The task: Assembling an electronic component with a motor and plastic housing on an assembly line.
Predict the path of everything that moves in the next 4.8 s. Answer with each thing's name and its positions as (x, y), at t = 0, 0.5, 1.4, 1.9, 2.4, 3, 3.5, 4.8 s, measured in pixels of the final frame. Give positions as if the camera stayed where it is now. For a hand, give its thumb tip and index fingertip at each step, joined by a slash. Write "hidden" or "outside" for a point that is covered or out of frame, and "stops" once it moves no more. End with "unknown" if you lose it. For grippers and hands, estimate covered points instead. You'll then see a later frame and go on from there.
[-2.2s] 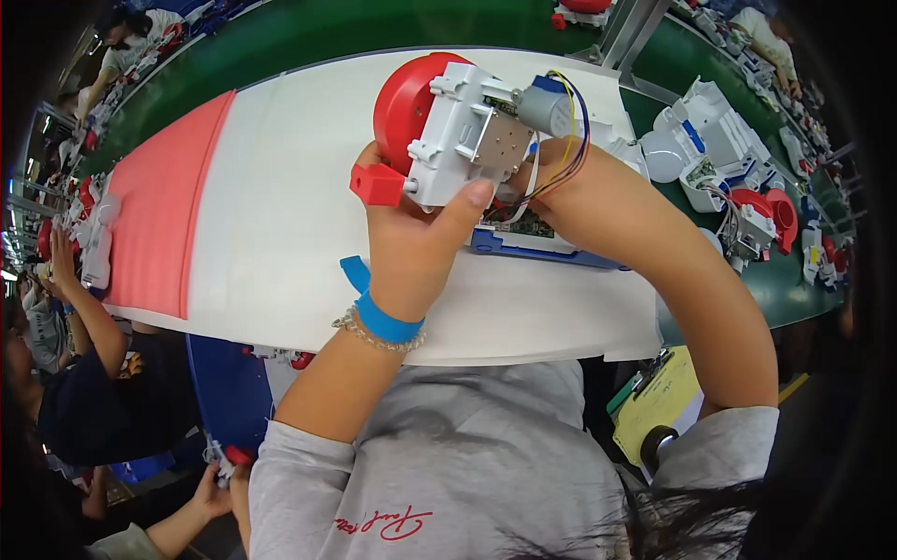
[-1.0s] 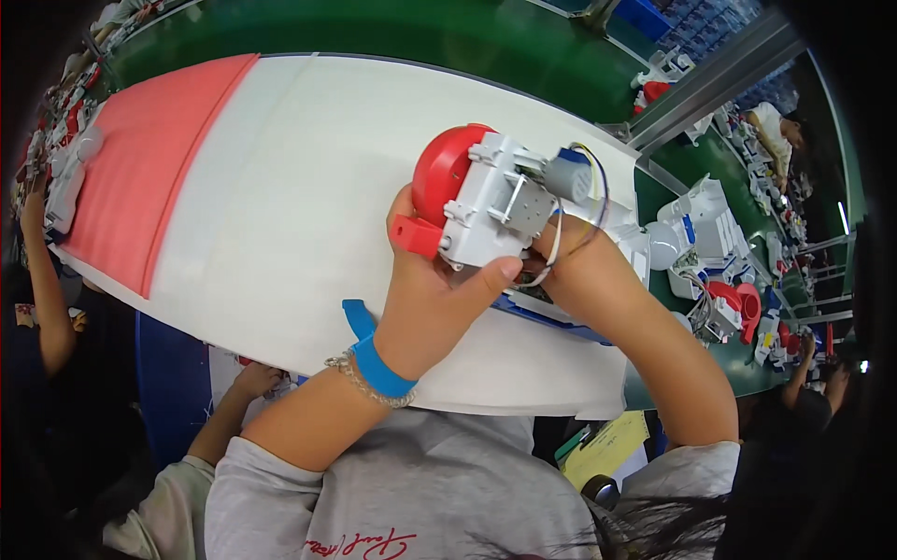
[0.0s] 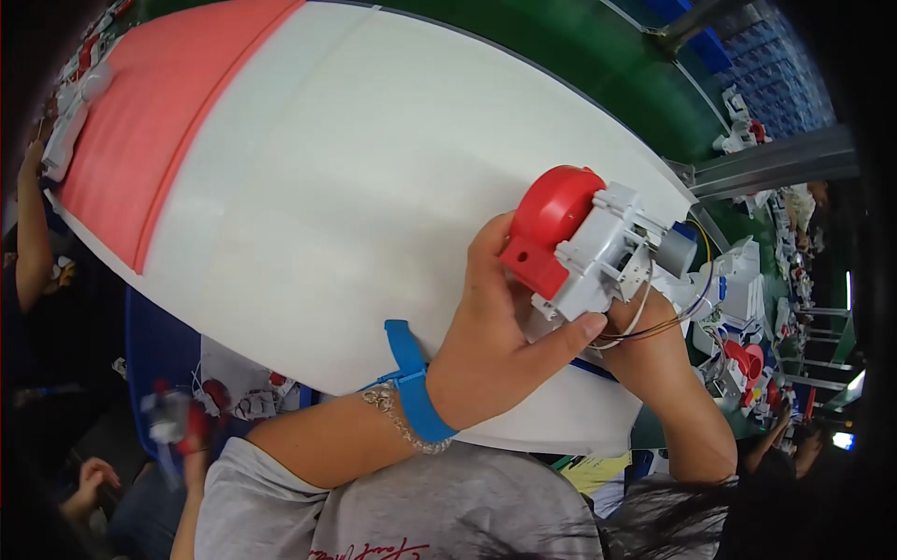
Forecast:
white motor gearbox with red wheel: (586, 245) (583, 244) (571, 224) (565, 232) (578, 238) (578, 241) (582, 246) (567, 229)
left hand: (591, 323)/(527, 208) (588, 320)/(528, 205) (581, 284)/(515, 195) (576, 295)/(505, 198) (583, 310)/(520, 203) (576, 309)/(521, 205) (578, 320)/(528, 203) (561, 286)/(505, 190)
right hand: (593, 322)/(588, 297) (592, 322)/(585, 293) (613, 307)/(610, 296) (587, 302)/(586, 293) (581, 309)/(571, 262) (609, 317)/(604, 292) (617, 295)/(621, 276) (609, 297)/(608, 289)

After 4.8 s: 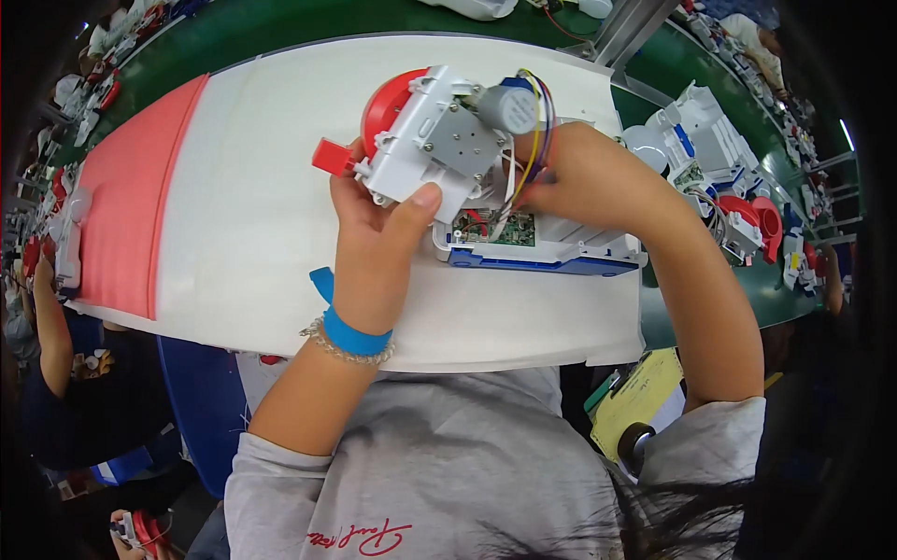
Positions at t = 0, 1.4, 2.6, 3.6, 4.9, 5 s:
white motor gearbox with red wheel: (428, 140) (405, 151) (427, 145) (293, 127) (351, 159) (343, 160)
small round green circuit board with wire: hidden hidden hidden (670, 503) (718, 332) (696, 310)
left hand: (428, 186)/(372, 139) (445, 210)/(371, 149) (460, 221)/(382, 153) (289, 175)/(266, 147) (315, 210)/(282, 180) (315, 208)/(284, 180)
right hand: (526, 187)/(523, 180) (518, 211)/(504, 189) (569, 239)/(556, 187) (664, 509)/(660, 511) (658, 345)/(663, 323) (631, 316)/(637, 293)

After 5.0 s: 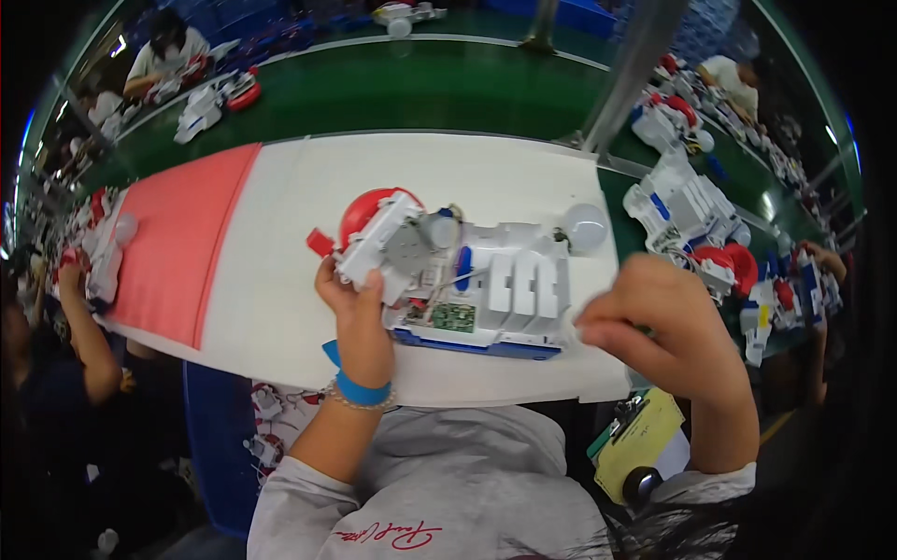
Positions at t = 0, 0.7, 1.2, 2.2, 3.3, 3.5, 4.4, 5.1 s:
white motor gearbox with red wheel: (383, 238) (311, 249) (309, 258) (389, 256) (407, 34) (490, 31) stops
white and blue housing with bulb: (486, 297) (486, 297) (486, 297) (493, 301) (433, 62) (517, 60) stops
small round green circuit board with wire: (642, 329) (500, 208) (507, 203) (516, 233) hidden hidden hidden hidden
white and blue housing with bulb: (200, 112) (200, 112) (200, 112) (200, 112) (200, 112) (200, 112) (288, 89) (401, 238)
white motor gearbox with red wheel: (240, 90) (240, 90) (240, 90) (240, 90) (240, 90) (240, 90) (231, 53) (369, 100)
left hand: (360, 274)/(332, 249) (398, 285)/(350, 250) (393, 285)/(349, 251) (394, 283)/(393, 247) (336, 250)/(334, 222) (339, 250)/(338, 221) (343, 249)/(348, 232) (304, 168)/(309, 157)
right hand: (592, 340)/(595, 323) (487, 283)/(467, 262) (485, 307)/(475, 292) (546, 317)/(540, 300) (474, 77)/(471, 86) (479, 81)/(485, 78) (326, 109)/(333, 95) (506, 242)/(489, 222)

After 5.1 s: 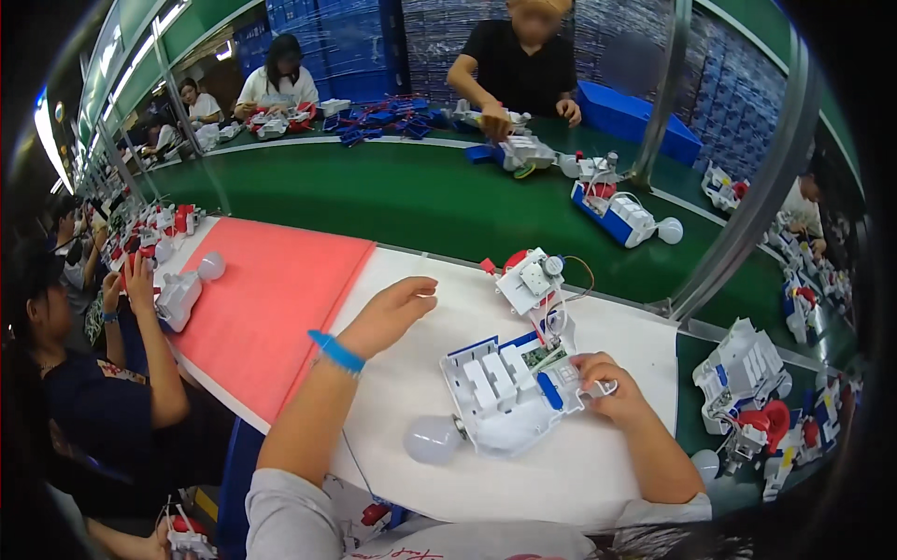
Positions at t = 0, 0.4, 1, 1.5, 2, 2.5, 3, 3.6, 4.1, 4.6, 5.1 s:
white and blue housing with bulb: (512, 392) (538, 391) (562, 426) (584, 428) (595, 420) (584, 423) stops
white motor gearbox with red wheel: (528, 280) (534, 276) (538, 345) (556, 409) (562, 441) (568, 452) (565, 476) (524, 481) (491, 464) (486, 454) (484, 450)
left hand: (432, 301)/(434, 284) (525, 300)/(486, 264) (509, 351)/(454, 310) (528, 403)/(446, 351) (546, 422)/(462, 368) (490, 431)/(514, 411) (541, 463)/(557, 381) (487, 460)/(473, 399) (494, 472)/(481, 438) (505, 470)/(490, 439) (506, 479)/(483, 439)
right hand: (593, 403)/(585, 387) (554, 454)/(546, 433) (621, 484)/(619, 469) (528, 490)/(526, 464) (549, 442)/(555, 418) (563, 462)/(551, 454) (561, 466)/(540, 448) (559, 452)/(572, 446) (534, 441)/(535, 431) (531, 440)/(522, 424) (541, 447)/(530, 432)

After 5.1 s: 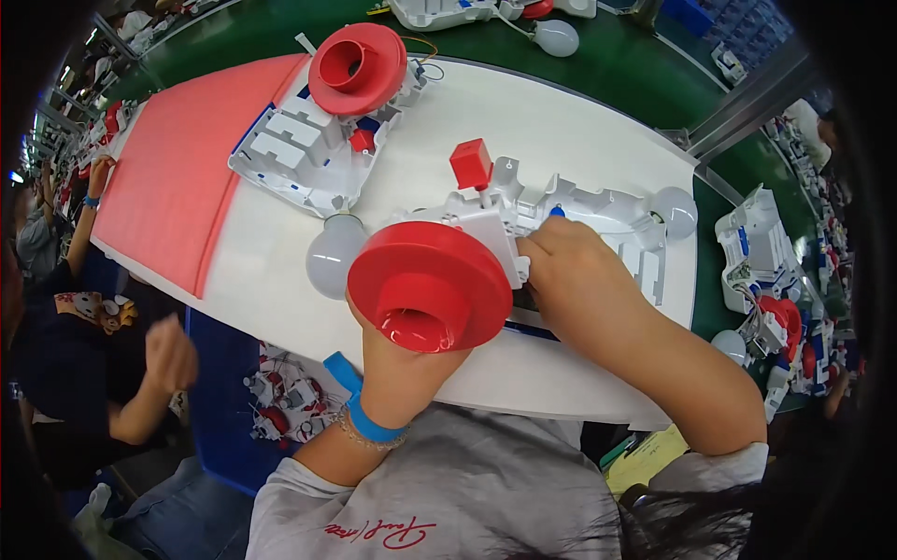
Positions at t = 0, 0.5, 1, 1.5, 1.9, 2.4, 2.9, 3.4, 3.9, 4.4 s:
white motor gearbox with red wheel: (440, 273) (436, 274) (436, 258) (430, 265) (440, 260) (449, 235) (450, 221) (468, 177) stops
left hand: (485, 330)/(449, 267) (461, 329)/(432, 252) (475, 331)/(384, 237) (465, 324)/(424, 268) (479, 325)/(361, 241) (486, 320)/(369, 233) (486, 321)/(408, 229) (470, 280)/(419, 217) (468, 162)/(401, 153) (463, 180)/(435, 166)
right hand: (532, 284)/(516, 260) (533, 284)/(523, 265) (539, 275)/(522, 257) (532, 284)/(515, 262) (530, 280)/(527, 251) (543, 284)/(543, 279) (540, 287)/(535, 287) (539, 274)/(543, 268) (529, 281)/(538, 268) (544, 267)/(542, 262)

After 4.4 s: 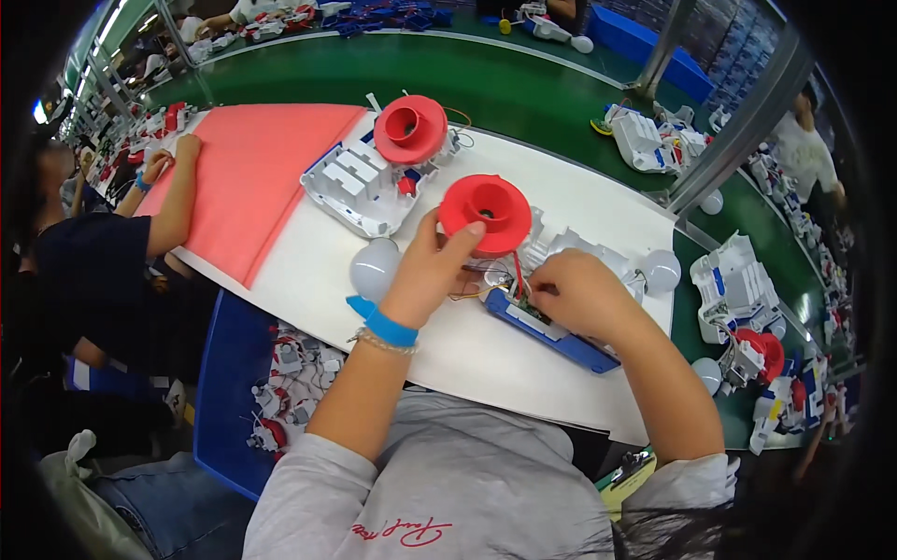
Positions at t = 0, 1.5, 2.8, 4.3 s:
white motor gearbox with red wheel: (485, 220) (502, 251) (513, 251) (509, 265)
left hand: (481, 221)/(461, 213) (514, 284)/(466, 212) (521, 281)/(476, 214) (524, 296)/(477, 226)
right hand: (538, 297)/(537, 294) (549, 288)/(544, 278) (567, 290)/(564, 293) (560, 300)/(562, 294)

